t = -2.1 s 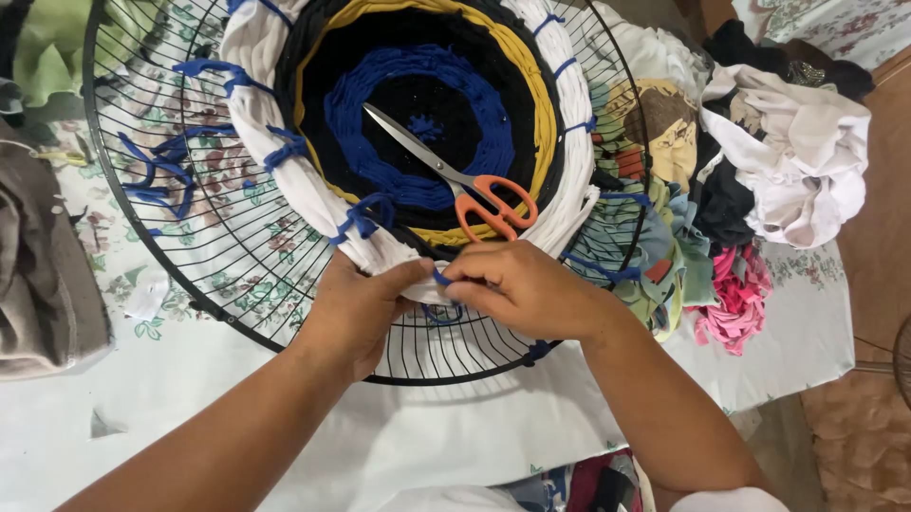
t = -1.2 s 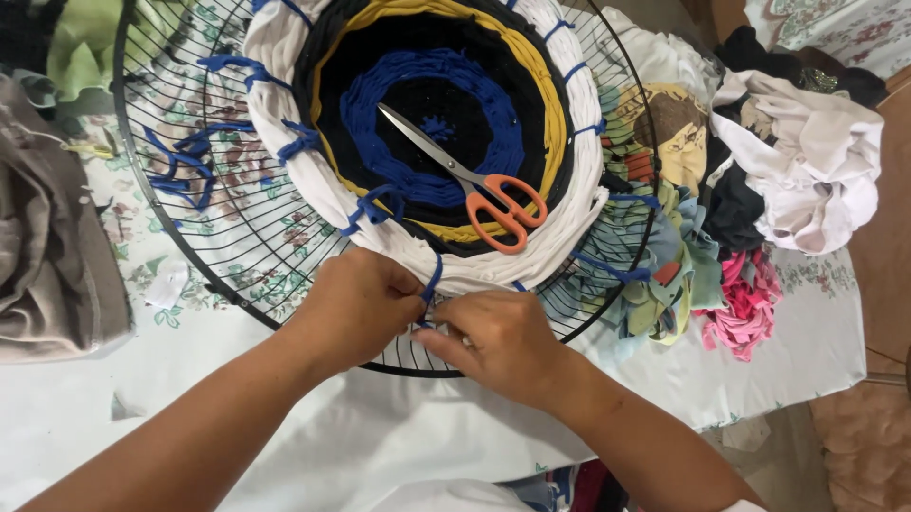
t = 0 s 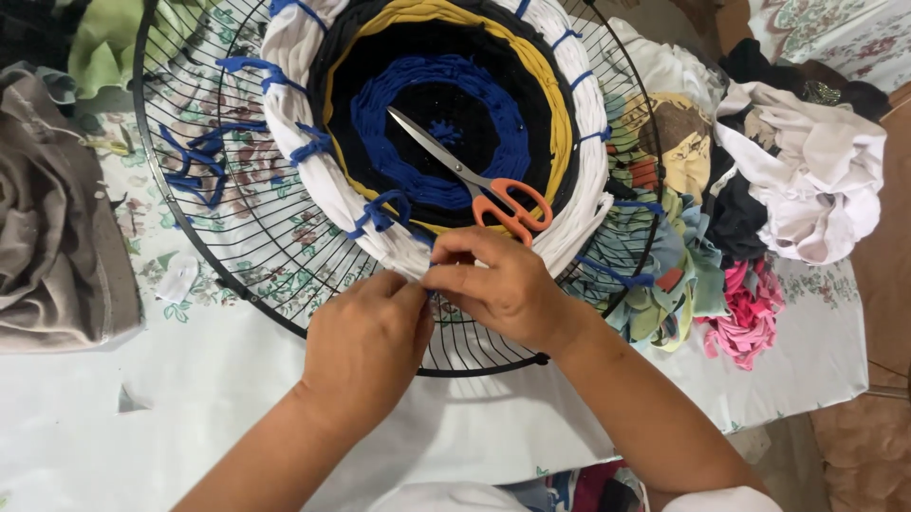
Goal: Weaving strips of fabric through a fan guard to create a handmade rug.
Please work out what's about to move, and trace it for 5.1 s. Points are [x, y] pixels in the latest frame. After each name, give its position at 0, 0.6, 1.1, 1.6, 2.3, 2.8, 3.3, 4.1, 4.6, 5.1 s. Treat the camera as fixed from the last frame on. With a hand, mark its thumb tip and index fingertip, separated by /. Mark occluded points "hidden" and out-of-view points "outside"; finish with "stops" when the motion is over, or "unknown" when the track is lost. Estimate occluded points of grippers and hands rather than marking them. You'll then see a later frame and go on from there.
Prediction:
blue fabric strip: [432, 293] [426, 294] [437, 284] [449, 289] [458, 290] [479, 279] [451, 297] [439, 266] [438, 294] [439, 288]
left hand: [426, 309]/[413, 309] [418, 314]/[430, 286] [414, 312]/[417, 301] [433, 338]/[424, 335] [447, 344]/[434, 340] [446, 309]/[448, 288] [439, 300]/[436, 291] [433, 297]/[430, 298] [434, 293]/[434, 305] [437, 292]/[439, 300]
right hand: [439, 294]/[430, 276] [444, 307]/[415, 259] [459, 306]/[459, 289] [477, 311]/[471, 296] [482, 297]/[490, 284] [504, 269]/[498, 258] [466, 305]/[462, 285] [450, 268]/[438, 259] [452, 294]/[446, 277] [440, 311]/[449, 296]

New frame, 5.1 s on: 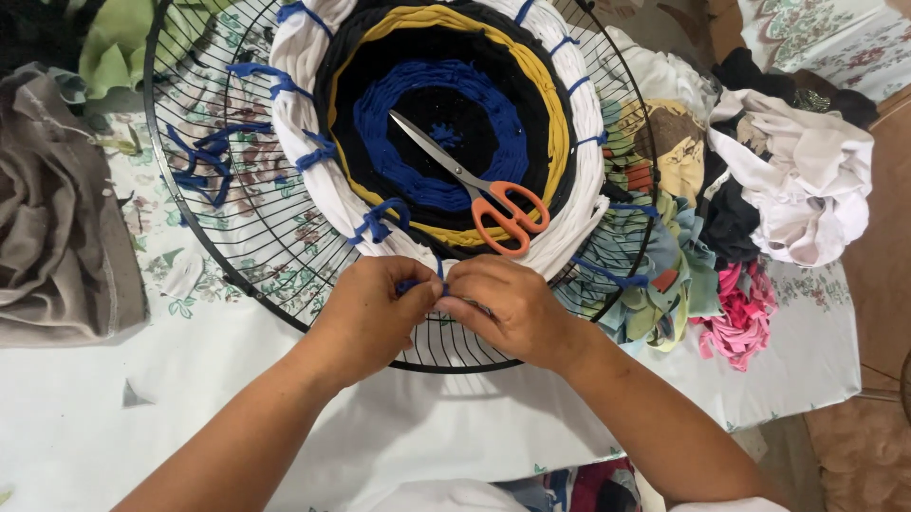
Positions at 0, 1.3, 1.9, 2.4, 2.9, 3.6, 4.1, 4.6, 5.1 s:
blue fabric strip: [440, 282] hidden [343, 236] stops
blue fabric strip: [549, 347] [549, 347] [549, 347] [423, 338] [419, 342] [429, 306] [435, 329] [431, 321] [429, 324]
left hand: [437, 290]/[438, 298] [457, 299]/[462, 283] [376, 266]/[379, 261] [418, 345]/[423, 319] [413, 348]/[419, 313] [433, 367]/[408, 364] [425, 356]/[416, 362] [422, 352]/[421, 359] [431, 363]/[417, 364]
right hand: [440, 309]/[449, 295] [511, 238]/[508, 207] [476, 308]/[465, 287] [441, 362]/[433, 349] [438, 364]/[431, 357] [449, 354]/[447, 340] [452, 368]/[460, 351] [446, 369]/[442, 335] [442, 370]/[439, 320]

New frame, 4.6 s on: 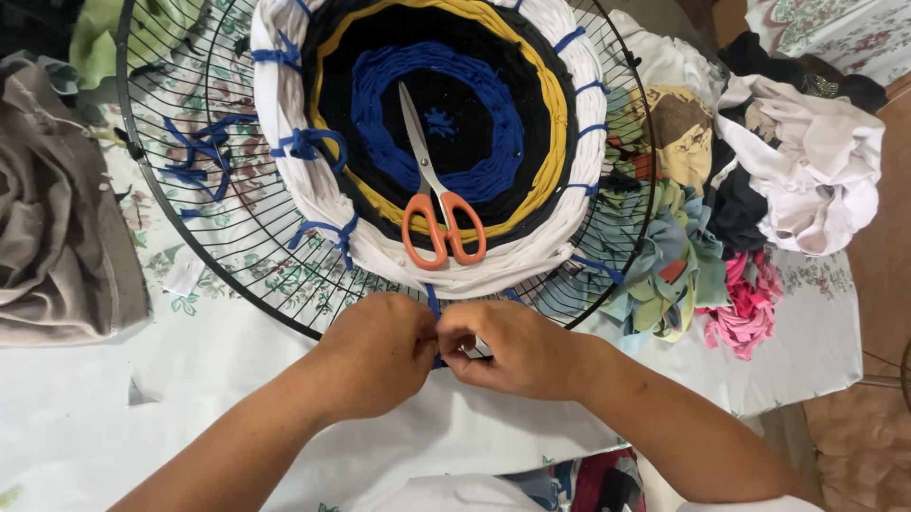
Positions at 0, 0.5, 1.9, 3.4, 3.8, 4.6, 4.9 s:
blue fabric strip: [434, 316] [432, 319] [430, 327] [435, 335] [463, 285] [451, 289] [466, 299]
left hand: [425, 348]/[424, 355] [434, 359]/[420, 360] [416, 350]/[416, 357] [408, 320]/[400, 324] [420, 325]/[419, 335] [452, 280]/[453, 282] [467, 304]/[471, 303]
right hand: [449, 365]/[445, 331] [445, 366]/[442, 316] [446, 373]/[444, 356] [450, 337]/[440, 321] [475, 275]/[464, 263] [490, 300]/[485, 296] [467, 272]/[460, 284]

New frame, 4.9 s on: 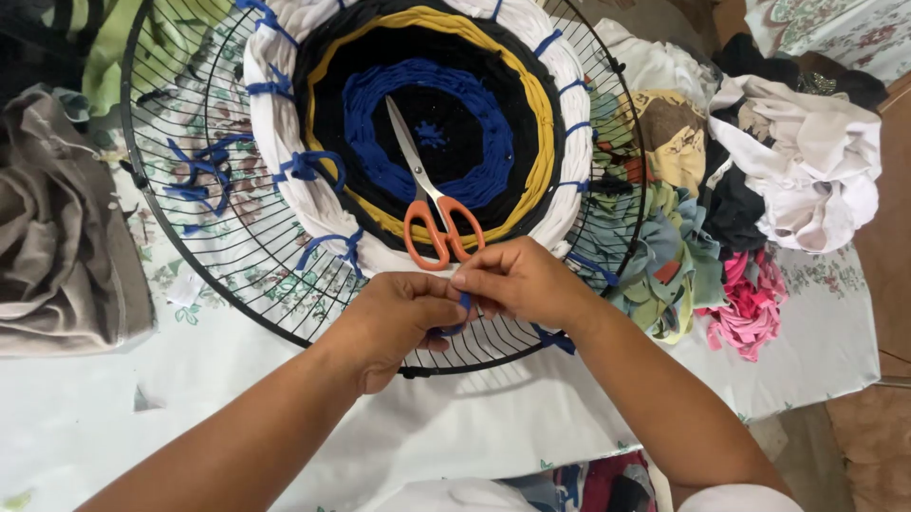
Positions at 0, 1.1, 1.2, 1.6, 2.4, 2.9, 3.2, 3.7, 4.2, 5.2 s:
orange-handled scissors: [423, 182] [423, 182] [417, 184] [423, 185] [458, 193] [471, 189] [450, 149] [455, 115] [477, 130] [481, 144]
blue fabric strip: [461, 304] [453, 294] [457, 286] [447, 270] [444, 250] [407, 218] [417, 230] [440, 224] [444, 220] [450, 229]
left hand: [461, 308]/[465, 308] [463, 306]/[466, 305] [466, 299]/[470, 292] [450, 272]/[457, 258] [459, 279]/[435, 244] [457, 274]/[448, 244] [462, 279]/[454, 259] [430, 228]/[411, 208] [438, 190]/[439, 178] [428, 213]/[426, 118]
right hand: [460, 278]/[455, 290] [458, 244]/[449, 221] [449, 240]/[442, 213] [427, 241]/[431, 180] [457, 269]/[455, 212] [469, 259]/[460, 210] [442, 215]/[446, 168] [447, 181]/[444, 144] [452, 197]/[460, 143] [459, 214]/[465, 155]

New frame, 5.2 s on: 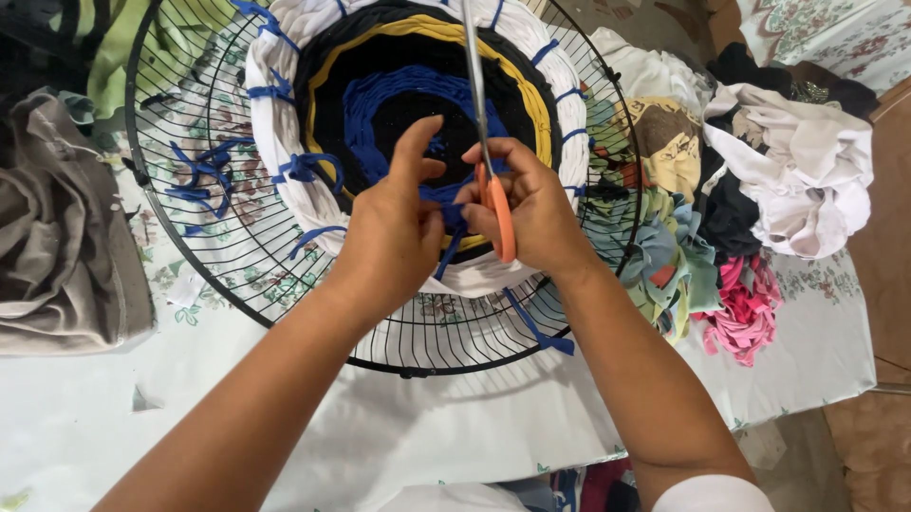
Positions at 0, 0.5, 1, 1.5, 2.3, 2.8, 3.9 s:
orange-handled scissors: [484, 145] [532, 149] [519, 174] [529, 179] [528, 209] [574, 246] [586, 265]
blue fabric strip: [453, 228] [480, 210] [477, 241] [472, 239] [460, 240] [433, 227] [446, 234]
left hand: [432, 212]/[431, 120] [459, 216]/[483, 228] [466, 229]/[469, 234] [469, 236]/[476, 246] [477, 250]/[455, 211] [466, 241]/[418, 197] [479, 255]/[434, 201]
right hand: [463, 214]/[469, 157] [495, 205]/[505, 150] [497, 238]/[501, 196] [495, 236]/[503, 199] [494, 249]/[505, 212] [604, 304]/[561, 253] [619, 317]/[575, 268]

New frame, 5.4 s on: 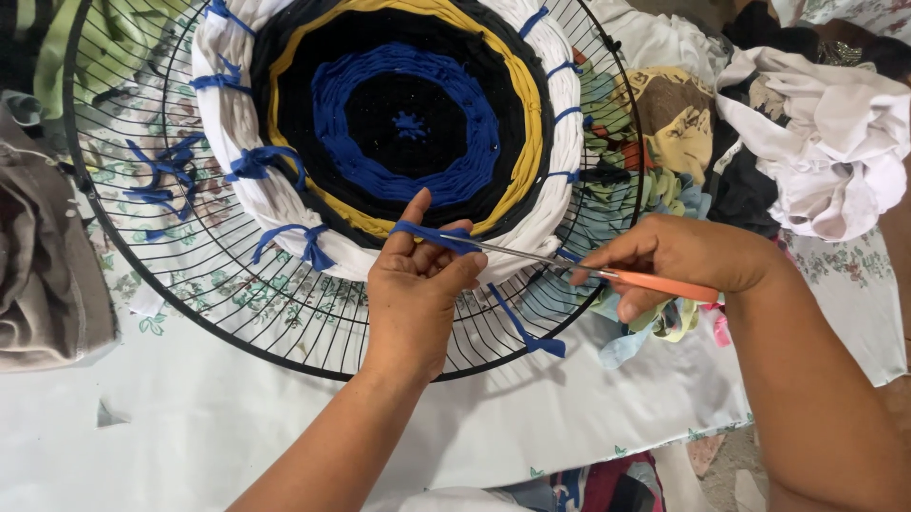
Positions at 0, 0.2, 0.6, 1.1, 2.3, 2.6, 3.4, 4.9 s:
orange-handled scissors: [576, 266] [593, 271] [606, 284] [607, 288] [610, 298] [610, 301] [624, 302] [505, 176]
blue fabric strip: [441, 238] [455, 250] [455, 262] [460, 268] [460, 270] [460, 268] [486, 279] [479, 252]
left hand: [479, 257]/[426, 195] [442, 247]/[451, 226] [457, 267]/[443, 231] [470, 280]/[452, 237] [465, 280]/[454, 233] [462, 282]/[455, 230] [453, 261]/[446, 260] [479, 239]/[476, 220]
right hand: [621, 324]/[574, 286] [635, 323]/[586, 287] [657, 342]/[594, 295] [656, 350]/[592, 299] [664, 368]/[594, 314] [668, 371]/[593, 313] [665, 366]/[608, 308] [494, 259]/[490, 208]

